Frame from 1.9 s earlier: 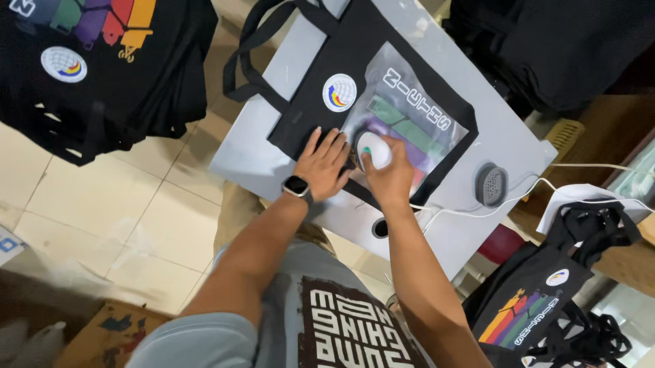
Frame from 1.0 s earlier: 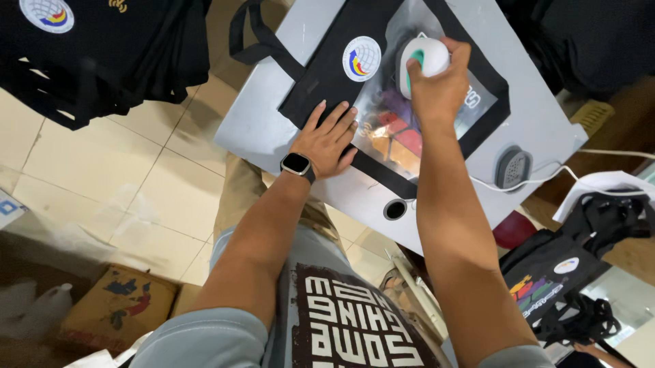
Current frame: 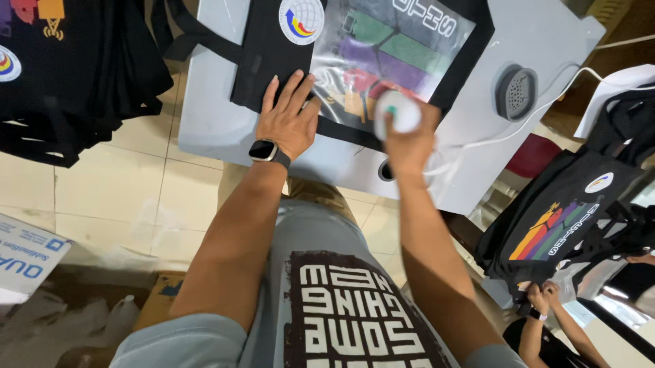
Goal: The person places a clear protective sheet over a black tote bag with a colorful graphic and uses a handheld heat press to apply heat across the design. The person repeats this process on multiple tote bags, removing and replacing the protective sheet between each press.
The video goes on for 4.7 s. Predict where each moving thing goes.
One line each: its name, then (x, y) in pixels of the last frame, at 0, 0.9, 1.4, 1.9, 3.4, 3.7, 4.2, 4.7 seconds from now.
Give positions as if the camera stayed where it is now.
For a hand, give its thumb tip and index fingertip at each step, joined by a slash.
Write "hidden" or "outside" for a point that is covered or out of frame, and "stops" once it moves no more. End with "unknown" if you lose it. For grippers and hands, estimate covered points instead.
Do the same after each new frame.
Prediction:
white and teal handheld heat press: (396, 113) (423, 75) (459, 39) (432, 50) (306, 2) (309, 27) (306, 28) (315, 40)
left hand: (320, 105)/(317, 100) (331, 108)/(331, 88) (330, 111)/(333, 90) (322, 104)/(319, 83) (269, 76)/(261, 50) stops
right hand: (390, 112)/(415, 99) (410, 76)/(442, 59) (445, 40)/(478, 28) (422, 50)/(458, 32) (299, 14)/outside (300, 30)/outside (295, 32)/outside (304, 39)/(327, 9)

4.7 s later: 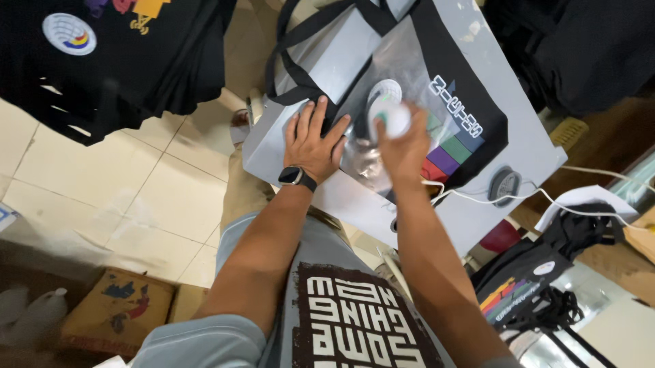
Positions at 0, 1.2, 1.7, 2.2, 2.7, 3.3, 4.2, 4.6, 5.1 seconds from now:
white and teal handheld heat press: (389, 119) (424, 101) (459, 200) (430, 172) (478, 105) (528, 210) (520, 198) stops
clear protective sheet: (391, 112) (391, 112) (373, 91) (378, 78) (376, 96) (354, 74) (355, 162) (396, 199) (398, 200)
left hand: (345, 136)/(347, 115) (348, 134)/(350, 115) (372, 146)/(374, 131) (373, 156)/(381, 140) (374, 158)/(376, 144) (360, 148)/(367, 135) (367, 226)/(374, 214) (410, 204)/(420, 191) (459, 201)/(456, 175)
right hand: (380, 115)/(407, 101) (411, 101)/(439, 89) (454, 199)/(478, 187) (423, 174)/(445, 157) (467, 107)/(496, 98) (522, 209)/(545, 202) (437, 221)/(454, 205) (448, 251)/(462, 246) (458, 259)/(468, 253)

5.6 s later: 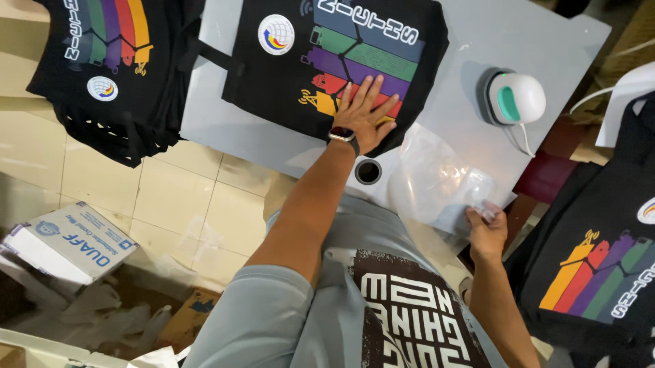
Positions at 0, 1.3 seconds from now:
black tote bag with colorful graphic: (336, 61) (281, 84)
left hand: (396, 124)/(399, 95) (128, 114)/(117, 120)
right hand: (470, 208)/(485, 203) (391, 109)/(393, 92)

